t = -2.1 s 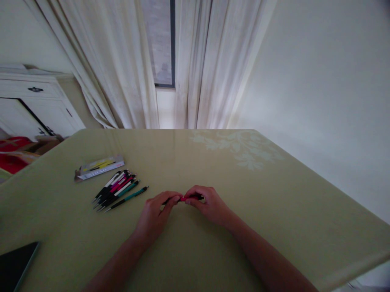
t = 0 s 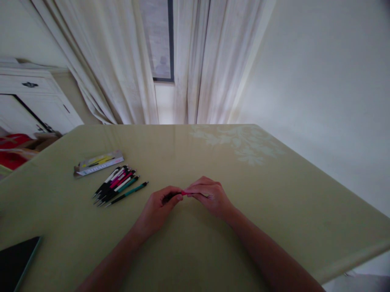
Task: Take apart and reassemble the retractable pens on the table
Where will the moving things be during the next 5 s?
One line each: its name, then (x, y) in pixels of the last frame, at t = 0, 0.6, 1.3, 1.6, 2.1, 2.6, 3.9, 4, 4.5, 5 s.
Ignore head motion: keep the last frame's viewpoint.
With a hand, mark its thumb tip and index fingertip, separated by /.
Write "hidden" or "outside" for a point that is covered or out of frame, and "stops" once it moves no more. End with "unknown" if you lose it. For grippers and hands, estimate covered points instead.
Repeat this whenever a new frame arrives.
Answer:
pink and black retractable pen: (184, 193) (185, 190) (187, 187) (187, 187) (188, 186) (188, 186) (191, 185) (191, 184) (192, 183) (237, 159)
teal pen barrel with clicker: (138, 188) (138, 188) (138, 188) (138, 188) (138, 188) (138, 188) (138, 188) (138, 188) (138, 188) (146, 184)
left hand: (182, 195)/(184, 196) (178, 191)/(180, 189) (174, 185)/(172, 181) (174, 186)/(173, 184) (174, 185)/(173, 183) (174, 186)/(175, 187) (177, 191)/(176, 190) (176, 190)/(175, 187) (178, 191)/(177, 187) (144, 186)/(150, 179)
right hand: (188, 194)/(182, 192) (187, 191)/(185, 192) (189, 187)/(187, 188) (190, 187)/(187, 187) (190, 186)/(188, 187) (190, 186)/(188, 188) (196, 181)/(195, 176) (195, 181)/(195, 176) (199, 179)/(200, 179) (238, 154)/(238, 157)

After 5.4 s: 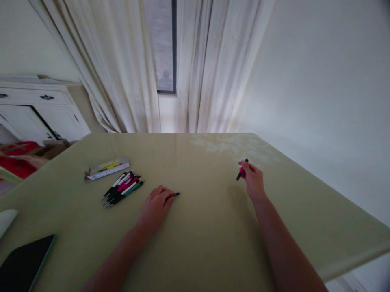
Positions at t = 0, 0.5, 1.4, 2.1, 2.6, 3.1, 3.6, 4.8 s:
pink and black retractable pen: (242, 170) (242, 176) (241, 183) stops
teal pen barrel with clicker: (174, 195) (182, 194) (196, 196) (194, 197) (193, 197) (192, 198) (192, 198) (191, 195)
black pen grip with silver tip: (142, 204) (171, 201) (180, 198) (182, 199) (178, 200) (178, 201) (177, 201) (177, 197)
left hand: (174, 195)/(176, 195) (179, 196)/(181, 193) (180, 198)/(183, 198) (180, 198)/(178, 203) (180, 200)/(180, 202) (180, 201)/(181, 205) (182, 202)/(183, 202) (179, 199)/(182, 198)
right hand: (242, 160)/(240, 165) (237, 175)/(237, 175) (190, 199)/(189, 202) (187, 200)/(186, 199) (187, 201)/(187, 199) (188, 202)/(186, 201) (188, 201)/(186, 201) (189, 197)/(189, 195)

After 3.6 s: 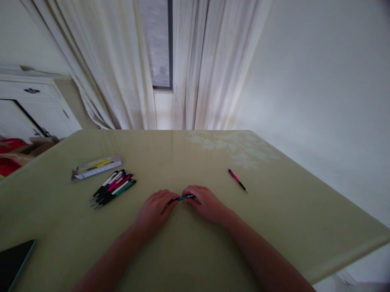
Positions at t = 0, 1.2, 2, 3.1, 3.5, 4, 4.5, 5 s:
teal pen barrel with clicker: (188, 197) (187, 193) (209, 177) hidden hidden (209, 182) stops
black pen grip with silver tip: (172, 200) (172, 196) (168, 197) (162, 199) (158, 195) (164, 201) (166, 201) (168, 202)
thin ink refill: hidden (177, 195) (176, 194) (182, 190) (192, 184) (185, 189) stops
left hand: (177, 201)/(179, 201) (175, 198)/(178, 197) (174, 196)/(176, 197) (172, 193)/(174, 195) (168, 189)/(168, 191) (174, 196)/(174, 198) (175, 197)/(176, 199) (178, 200)/(179, 195)
right hand: (184, 200)/(182, 199) (185, 196)/(185, 194) (209, 180)/(207, 177) (191, 189)/(189, 190) (201, 186)/(200, 188) (189, 197)/(194, 202) (189, 194)/(194, 199) (191, 191)/(191, 193)

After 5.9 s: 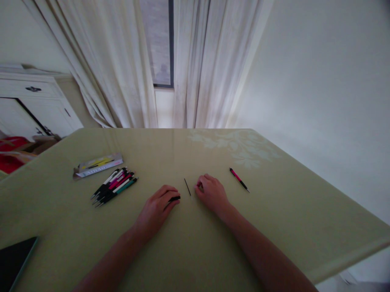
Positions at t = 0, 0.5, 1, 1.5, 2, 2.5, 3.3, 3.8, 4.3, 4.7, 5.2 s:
black pen grip with silver tip: (174, 199) (173, 198) (206, 182) (204, 187) (201, 183) stops
thin ink refill: (188, 187) (188, 187) (188, 187) (188, 187) (188, 187) (188, 187) (182, 192) (183, 197) (170, 189) (164, 201) (174, 199)
left hand: (178, 199)/(181, 197) (182, 199)/(179, 196) (185, 208)/(188, 204) (184, 207)/(187, 207) (181, 203)/(167, 216) (179, 203)/(170, 218) (174, 195)/(175, 193) (171, 194)/(172, 198) (162, 183)/(164, 180) (178, 195)/(181, 195) (181, 198)/(182, 198)
right hand: (198, 186)/(198, 187) (184, 196)/(184, 199) (205, 172)/(206, 175) (204, 176)/(205, 176) (217, 164)/(219, 170) (205, 175)/(206, 178) (191, 196)/(191, 196) (199, 183)/(200, 184) (198, 185)/(197, 187) (188, 191)/(188, 192) (185, 197)/(185, 196)

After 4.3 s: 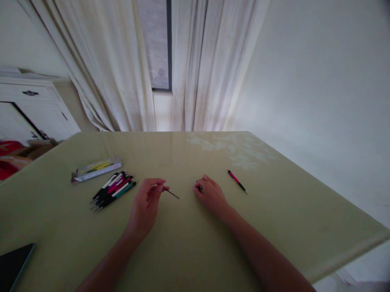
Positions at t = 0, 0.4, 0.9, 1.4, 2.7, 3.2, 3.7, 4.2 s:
black pen grip with silver tip: (200, 187) (200, 187) (200, 187) hidden (180, 199) (192, 188) (189, 191) (178, 198)
thin ink refill: (170, 192) (164, 204) (174, 202) (178, 201) (170, 194) (172, 191) (176, 194) (173, 191)
left hand: (162, 186)/(163, 183) (178, 198)/(180, 198) (180, 201)/(182, 202) (180, 203)/(183, 203) (170, 194)/(176, 193) (169, 191)/(177, 190) (172, 193)/(178, 193) (177, 196)/(176, 194)
right hand: (197, 188)/(196, 190) (187, 194)/(187, 195) (184, 200)/(185, 199) (191, 188)/(193, 189) (184, 200)/(179, 198) (194, 190)/(189, 188) (192, 193)/(186, 191) (181, 202)/(178, 198)

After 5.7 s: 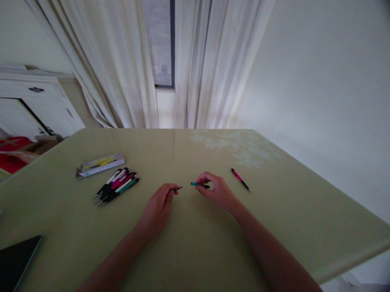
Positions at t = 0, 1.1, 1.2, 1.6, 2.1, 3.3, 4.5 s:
teal pen barrel with clicker: (199, 185) (193, 192) (193, 193) (192, 194) (192, 194) (195, 190) (195, 188)
black pen grip with silver tip: (172, 191) (171, 197) (172, 197) (173, 198) (174, 199) (178, 188) (180, 189)
left hand: (174, 190)/(179, 189) (181, 196)/(181, 195) (181, 197)/(181, 195) (182, 199)/(182, 196) (183, 200)/(184, 196) (175, 190)/(172, 182) (177, 190)/(175, 187)
right hand: (197, 186)/(197, 185) (187, 196)/(188, 194) (187, 196)/(188, 193) (186, 198)/(185, 196) (185, 196)/(186, 195) (190, 187)/(190, 192) (191, 185)/(192, 190)

